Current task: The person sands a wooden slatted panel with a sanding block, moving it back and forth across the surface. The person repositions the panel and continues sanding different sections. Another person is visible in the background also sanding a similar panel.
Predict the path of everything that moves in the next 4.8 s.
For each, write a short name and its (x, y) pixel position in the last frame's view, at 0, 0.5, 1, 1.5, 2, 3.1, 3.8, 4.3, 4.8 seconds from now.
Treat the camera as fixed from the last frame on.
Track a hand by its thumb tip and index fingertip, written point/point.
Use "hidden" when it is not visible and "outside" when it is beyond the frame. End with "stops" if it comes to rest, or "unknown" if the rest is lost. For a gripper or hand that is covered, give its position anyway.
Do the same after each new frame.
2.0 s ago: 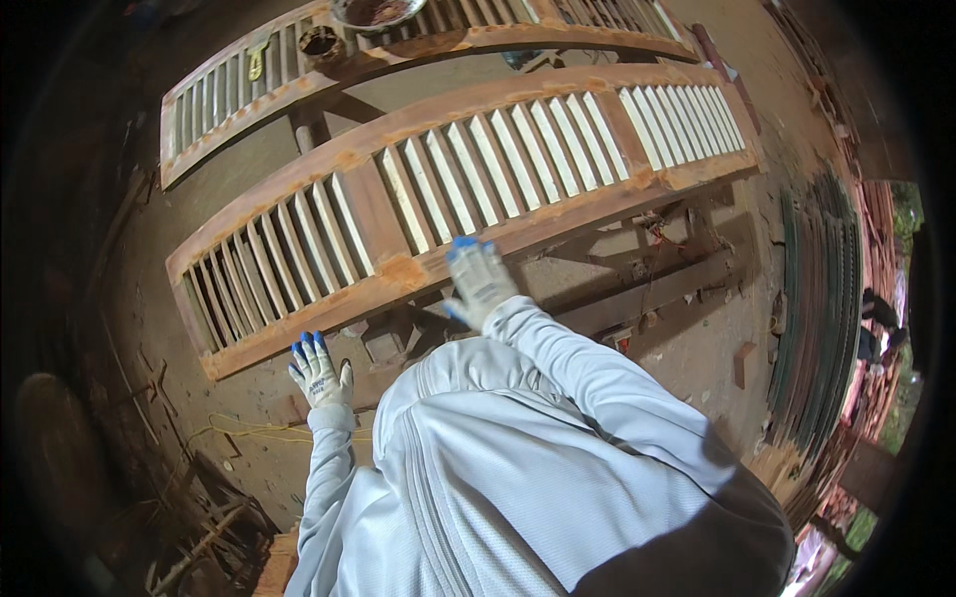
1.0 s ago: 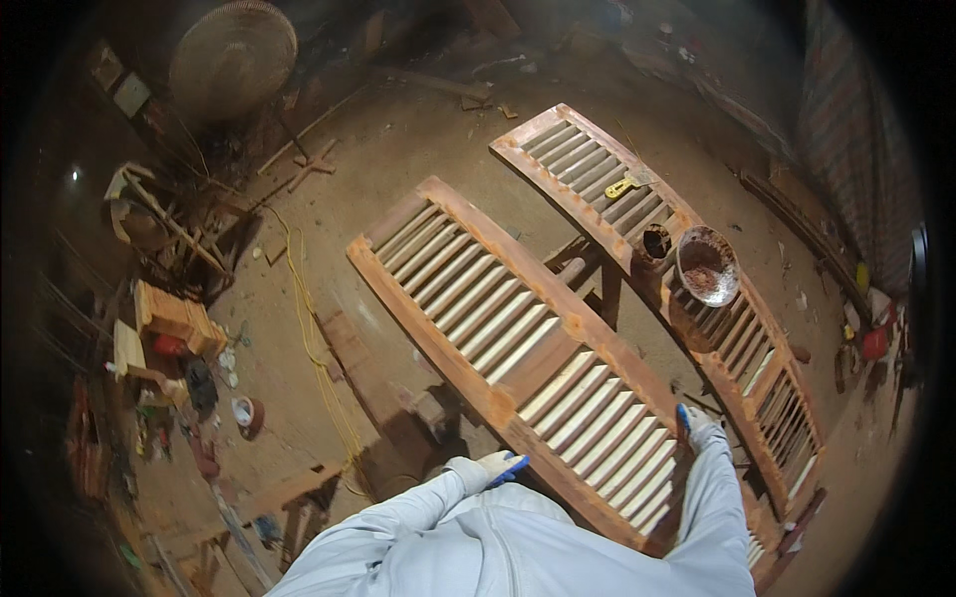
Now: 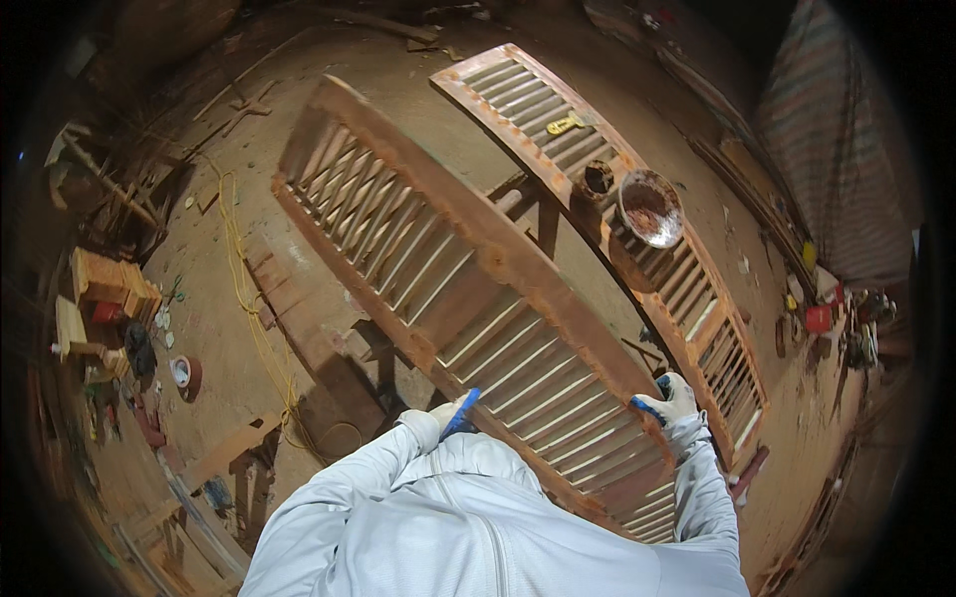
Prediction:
green and brown louvered shutter panel: (545, 396) (503, 433) (487, 467) (487, 446) (481, 450) (477, 448) (513, 373) (375, 367) (211, 335)
left hand: (470, 403)/(476, 408) (420, 428)/(421, 432) (396, 431)/(396, 430) (332, 405)/(283, 369) (421, 498)/(426, 454) (351, 495)/(353, 487) (395, 434)/(400, 434) (236, 416)/(236, 415) (137, 398)/(128, 385)
right hand: (634, 400)/(663, 395) (583, 528)/(623, 507) (534, 575)/(561, 550) (523, 428)/(521, 436) (488, 415)/(502, 420) (493, 421)/(508, 420) (520, 404)/(537, 399) (386, 390)/(412, 385) (223, 352)/(245, 345)

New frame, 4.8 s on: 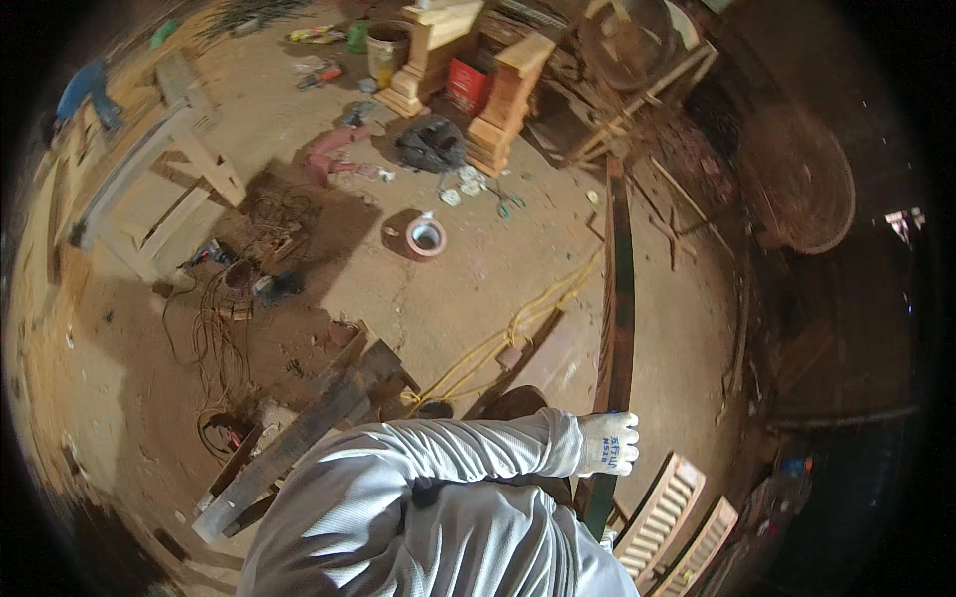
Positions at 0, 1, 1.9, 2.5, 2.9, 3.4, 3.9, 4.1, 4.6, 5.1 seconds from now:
green and brown louvered shutter panel: (600, 485) (520, 209) (287, 141) (244, 166) (234, 163) (215, 194) (215, 214) (202, 218) (218, 222) (212, 200)
left hand: (591, 496)/(610, 487) (478, 171)/(446, 131) (209, 162)/(205, 187) (198, 199)/(197, 235) (276, 168)/(267, 183) (263, 167)/(249, 170) (258, 160)/(255, 194) (239, 169)/(237, 191) (255, 193)/(253, 201) (277, 208)/(271, 207)
right hand: (579, 488)/(576, 492) (554, 215)/(557, 226) (323, 118)/(336, 123) (238, 158)/(246, 159) (187, 176)/(195, 173) (176, 204)/(174, 222) (172, 226)/(172, 236) (168, 234)/(167, 237) (180, 233)/(177, 241) (171, 162)/(155, 172)

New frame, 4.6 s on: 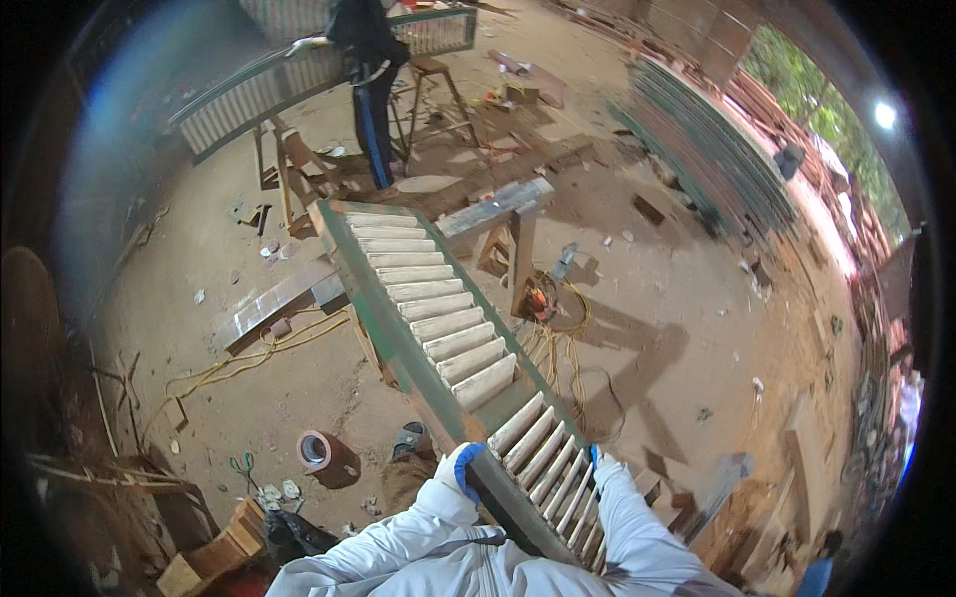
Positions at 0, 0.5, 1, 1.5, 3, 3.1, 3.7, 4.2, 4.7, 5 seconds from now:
green and brown louvered shutter panel: (550, 470) (555, 484) (533, 505) (524, 467) (558, 492) (560, 494) (569, 497) (538, 467) stops
left hand: (481, 458)/(483, 451) (455, 440)/(463, 444) (437, 464)/(437, 456) (424, 423)/(429, 429) (381, 377)/(401, 387) (381, 379)/(402, 391) (396, 367)/(416, 380) (385, 370)/(393, 389) (391, 343)/(409, 360) (387, 339)/(408, 356)
right hand: (594, 454)/(599, 451) (616, 518)/(636, 506) outside (553, 589)/(553, 579) (509, 551)/(528, 550) (506, 553)/(531, 552) (504, 553)/(519, 552) (515, 589)/(508, 583) (558, 572)/(549, 568) (551, 573)/(544, 569)

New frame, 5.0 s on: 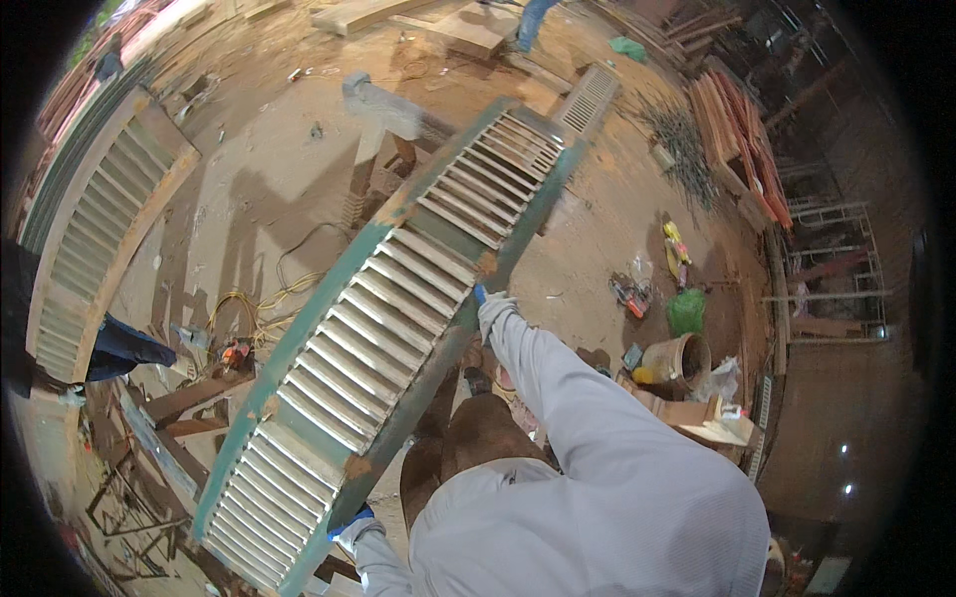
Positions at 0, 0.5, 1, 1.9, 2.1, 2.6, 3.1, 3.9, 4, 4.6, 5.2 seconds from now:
blue electric sander: hidden hidden (388, 379) (388, 379) (388, 379) (375, 379) (576, 394) (427, 429) (396, 445) (349, 523) (366, 495)
left hand: (320, 524)/(325, 499) (385, 472)/(382, 455) (447, 318)/(437, 284) (427, 391)/(413, 348) (402, 427)/(381, 378) unknown
right hand: (482, 285)/(480, 292) (474, 407)/(471, 410) (530, 505)/(529, 504) (457, 437)/(457, 433) (433, 425)/(433, 420) (366, 402)/(373, 395) (554, 435)/(555, 434) (485, 394)/(454, 371) (458, 398)/(435, 384) (394, 498)/(361, 481) (422, 447)/(400, 426)

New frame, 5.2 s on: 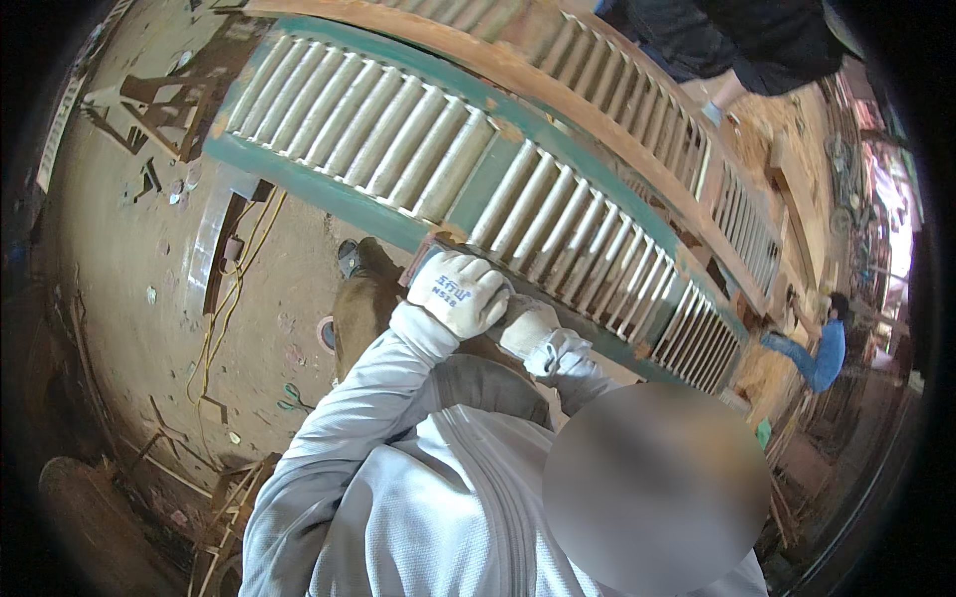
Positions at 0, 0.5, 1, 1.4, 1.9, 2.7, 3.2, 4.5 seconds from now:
blue electric sander: (436, 269) (262, 190) (167, 144) (282, 201) (299, 204) (199, 161) (360, 221) (318, 208)
left hand: (500, 296)/(493, 286) (298, 177)/(296, 170) (192, 107)/(192, 106) (293, 152)/(286, 156) (354, 180)/(345, 187) (221, 116)/(221, 116) (409, 213)/(395, 216) (374, 193)/(365, 194)
right hand: (481, 320)/(493, 288) (314, 221)/(332, 187) (226, 163)/(238, 137) (321, 218)/(324, 172) (378, 247)/(381, 210) (250, 179)/(264, 143) (435, 279)/(444, 242) (394, 256)/(398, 226)

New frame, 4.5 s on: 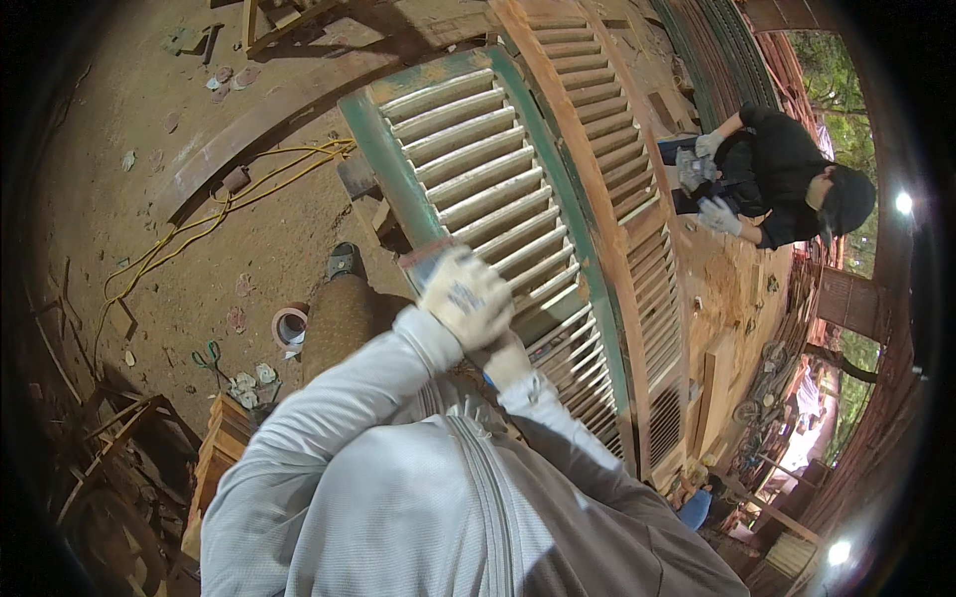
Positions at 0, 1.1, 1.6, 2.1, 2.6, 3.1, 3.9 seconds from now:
blue electric sander: (433, 272) (466, 338) (483, 370) (483, 365) (550, 322) (554, 338) (558, 309)
left hand: (508, 309)/(494, 300) (561, 439)/(578, 427) (647, 596)/(618, 589) outside/(649, 577) (719, 545)/(715, 522) (694, 555)/(714, 532) (612, 331)/(621, 319)
right hand: (461, 345)/(470, 317) (469, 383)/(490, 340) (481, 414)/(512, 378) (465, 403)/(496, 388) (528, 329)/(556, 334) (538, 342)/(553, 343) (558, 300)/(566, 303)

